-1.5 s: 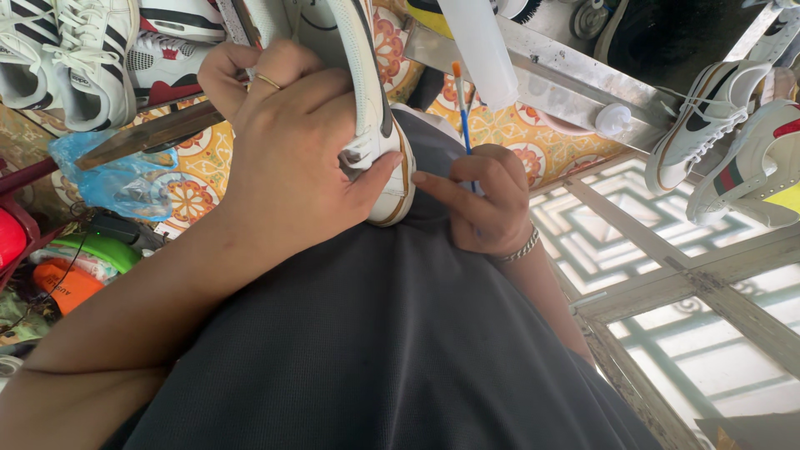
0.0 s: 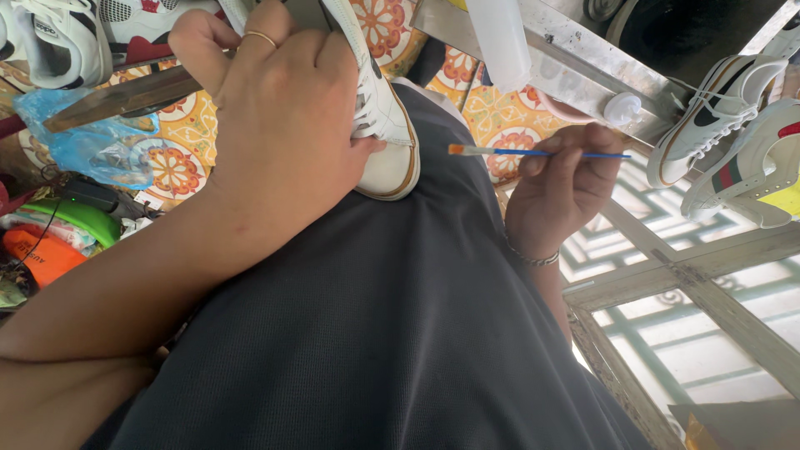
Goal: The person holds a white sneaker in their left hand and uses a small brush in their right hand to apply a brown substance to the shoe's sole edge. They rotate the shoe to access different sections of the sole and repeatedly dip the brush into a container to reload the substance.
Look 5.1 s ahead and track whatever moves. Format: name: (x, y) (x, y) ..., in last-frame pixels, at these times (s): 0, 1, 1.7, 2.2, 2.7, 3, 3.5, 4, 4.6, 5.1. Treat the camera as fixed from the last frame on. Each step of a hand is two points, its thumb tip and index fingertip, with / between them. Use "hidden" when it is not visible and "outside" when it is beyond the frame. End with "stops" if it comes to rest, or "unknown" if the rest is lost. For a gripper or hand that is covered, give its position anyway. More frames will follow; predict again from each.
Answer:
white Nike sneaker with black swoosh: (369, 94) (374, 93) (374, 92) (365, 87) (360, 88) (360, 88) (360, 85) (349, 82) (324, 62) outside
small blue paintbrush: (538, 153) (509, 145) (510, 139) (512, 156) (506, 171) (512, 179) (512, 189) (483, 128) (490, 154) (660, 217)
left hand: (367, 135)/(336, 89) (369, 143)/(342, 101) (369, 144)/(347, 99) (372, 141)/(338, 89) (369, 142)/(338, 87) (367, 143)/(332, 86) (369, 144)/(329, 85) (366, 147)/(320, 84) (371, 151)/(326, 65) (382, 137)/(361, 18)
right hand: (574, 147)/(588, 135) (539, 133)/(555, 128) (551, 122)/(552, 122) (545, 141)/(554, 141) (531, 160)/(547, 159) (531, 172)/(551, 170) (540, 173)/(556, 172) (444, 152)/(476, 89) (454, 182)/(468, 129) (667, 192)/(721, 130)

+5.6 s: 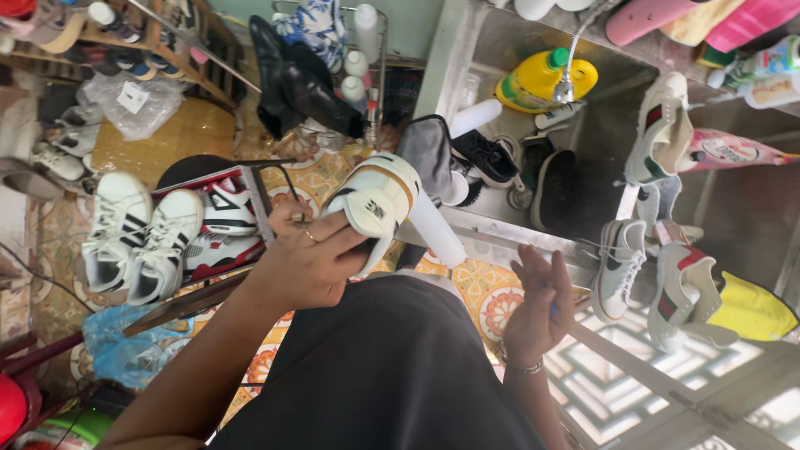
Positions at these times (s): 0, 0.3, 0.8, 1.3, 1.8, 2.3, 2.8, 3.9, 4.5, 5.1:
white Nike sneaker with black swoosh: (372, 210) (386, 235) (405, 214) (397, 225) (389, 245) (395, 242) (391, 238) (390, 239) (390, 243) (395, 244)
small blue paintbrush: (552, 307) (523, 289) (470, 256) (449, 275) (541, 312) (482, 288) (472, 286) (467, 295) (462, 295) (493, 309)
left hand: (344, 262)/(359, 261) (376, 269)/(404, 259) (383, 268)/(400, 262) (428, 252)/(351, 152) (397, 258)/(365, 173) (392, 254)/(369, 175) (390, 251)/(364, 173) (391, 251)/(360, 167) (393, 258)/(362, 170) (405, 259)/(369, 169)
right hand: (551, 288)/(559, 255) (533, 289)/(556, 251) (435, 299)/(492, 225) (420, 318)/(472, 248) (579, 337)/(570, 278) (487, 288)/(507, 296) (474, 289)/(492, 294) (468, 292)/(485, 297) (462, 293)/(475, 298) (500, 303)/(519, 310)

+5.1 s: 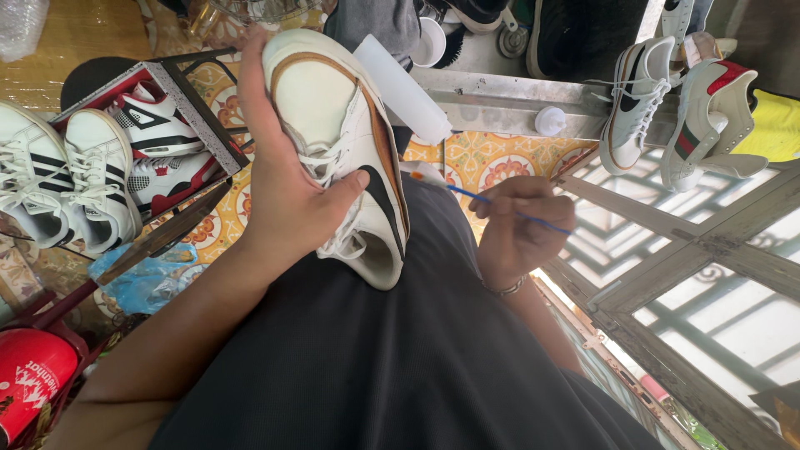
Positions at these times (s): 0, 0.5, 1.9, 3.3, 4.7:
white Nike sneaker with black swoosh: (342, 155) (357, 125) outside outside hidden
white Adidas sneaker with black stripes: (100, 180) (100, 180) (115, 263) (109, 414) (312, 261)
small blue paintbrush: (492, 204) (600, 158) (563, 57) (287, 324) (490, 203)
left hand: (364, 169)/(257, 45) (362, 143)/(290, 42) (149, 243)/(108, 243) (200, 421)/(192, 402) (350, 235)/(323, 164)
right hand: (501, 194)/(526, 200) (609, 157)/(641, 151) (651, 67)/(626, 31) (218, 277)/(196, 207) (504, 211)/(508, 206)

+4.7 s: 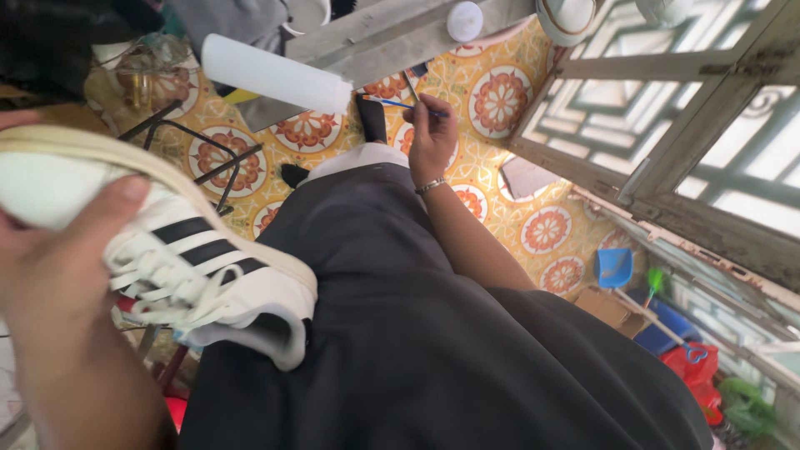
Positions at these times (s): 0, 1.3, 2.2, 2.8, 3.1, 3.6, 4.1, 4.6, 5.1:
white Adidas sneaker with black stripes: (175, 244) (206, 201) (266, 182) (191, 213) (198, 209) (214, 209) (206, 211) (201, 208) (245, 194)
small blue paintbrush: (402, 105) (381, 108) hidden hidden (219, 112) (239, 125) (230, 135) (248, 120) (263, 108)
left hand: (135, 197)/(48, 140) (162, 123)/(142, 88) (205, 126)/(208, 90) (124, 177)/(110, 119) (152, 167)/(140, 97) (192, 163)/(204, 97) (177, 169)/(180, 98) (153, 166)/(142, 127) (217, 136)/(227, 85)
right hand: (420, 106)/(422, 98) (399, 108)/(401, 100) (239, 113)/(216, 108) (195, 131)/(177, 130) (229, 107)/(220, 97) (238, 127)/(226, 113) (235, 133)/(219, 125) (266, 123)/(243, 124) (277, 106)/(266, 96)

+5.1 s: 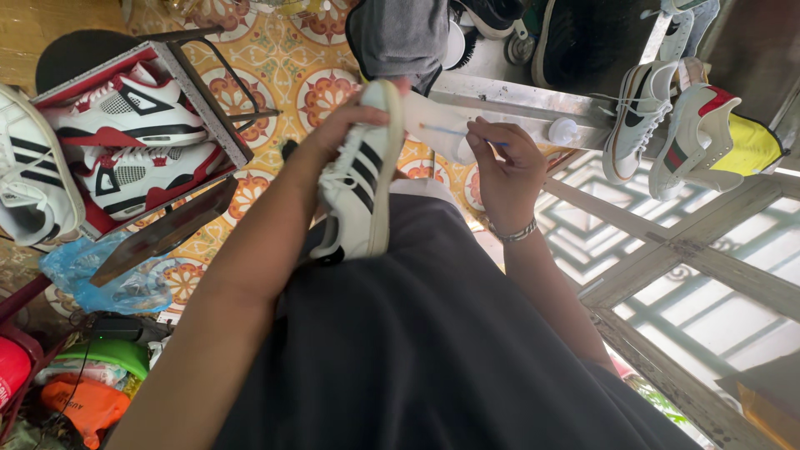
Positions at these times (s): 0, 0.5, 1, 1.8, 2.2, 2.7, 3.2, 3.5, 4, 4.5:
white Adidas sneaker with black stripes: (360, 175) (368, 168) (339, 166) (317, 150) (367, 180) (393, 186) (402, 201) (398, 202) (401, 188) (396, 189)
small blue paintbrush: (460, 132) (477, 132) (477, 138) (543, 136) (550, 143) (552, 138) (552, 142) (564, 142) (501, 156) (460, 173)
left hand: (383, 120)/(404, 85) (394, 117)/(414, 88) (341, 110)/(338, 66) (312, 95)/(271, 33) (395, 125)/(355, 48) (435, 124)/(392, 26) (433, 136)/(423, 46) (429, 127)/(421, 50) (419, 112)/(411, 40) (414, 112)/(403, 33)
right hand: (470, 137)/(473, 128) (485, 143)/(485, 132) (485, 141)/(482, 135) (578, 131)/(581, 125) (577, 141)/(587, 134) (580, 143)/(588, 136) (583, 145)/(590, 133) (600, 150)/(604, 134) (533, 181)/(541, 173) (485, 200)/(482, 206)

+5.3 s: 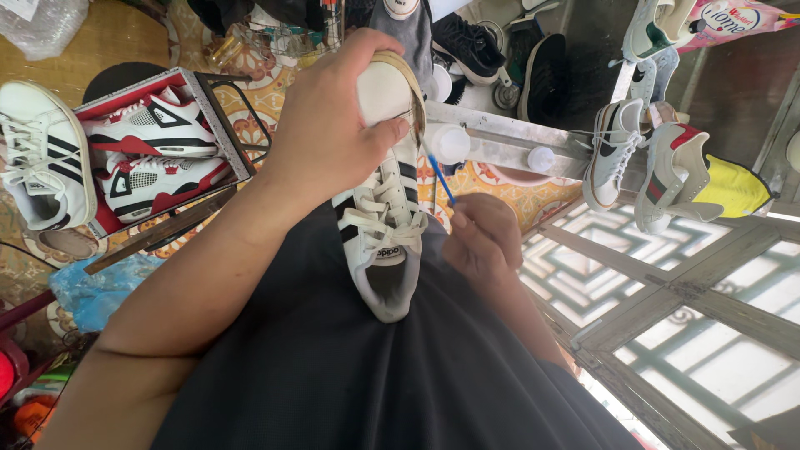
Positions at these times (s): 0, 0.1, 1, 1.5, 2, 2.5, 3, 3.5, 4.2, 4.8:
white Adidas sneaker with black stripes: (384, 188) (384, 187) (387, 191) (388, 194) (391, 188) (385, 183) (380, 177) (370, 179) (366, 180) (395, 181)
small blue paintbrush: (441, 179) (447, 186) (457, 174) (442, 179) (454, 196) (483, 152) (476, 143) (487, 137) (503, 129) (527, 156)
left hand: (406, 123)/(396, 55) (406, 123)/(398, 53) (413, 128)/(406, 56) (415, 130)/(410, 58) (407, 128)/(393, 61) (399, 127)/(386, 57) (389, 124)/(373, 56) (376, 127)/(348, 60) (374, 132)/(352, 62) (418, 143)/(402, 58)
right hand: (460, 212)/(461, 216) (466, 219)/(473, 222) (474, 212)/(478, 218) (439, 217)/(442, 226) (486, 232)/(493, 238) (501, 153)/(504, 150) (488, 149)/(490, 140) (468, 135)/(468, 129) (518, 118)/(527, 111) (558, 147)/(558, 149)

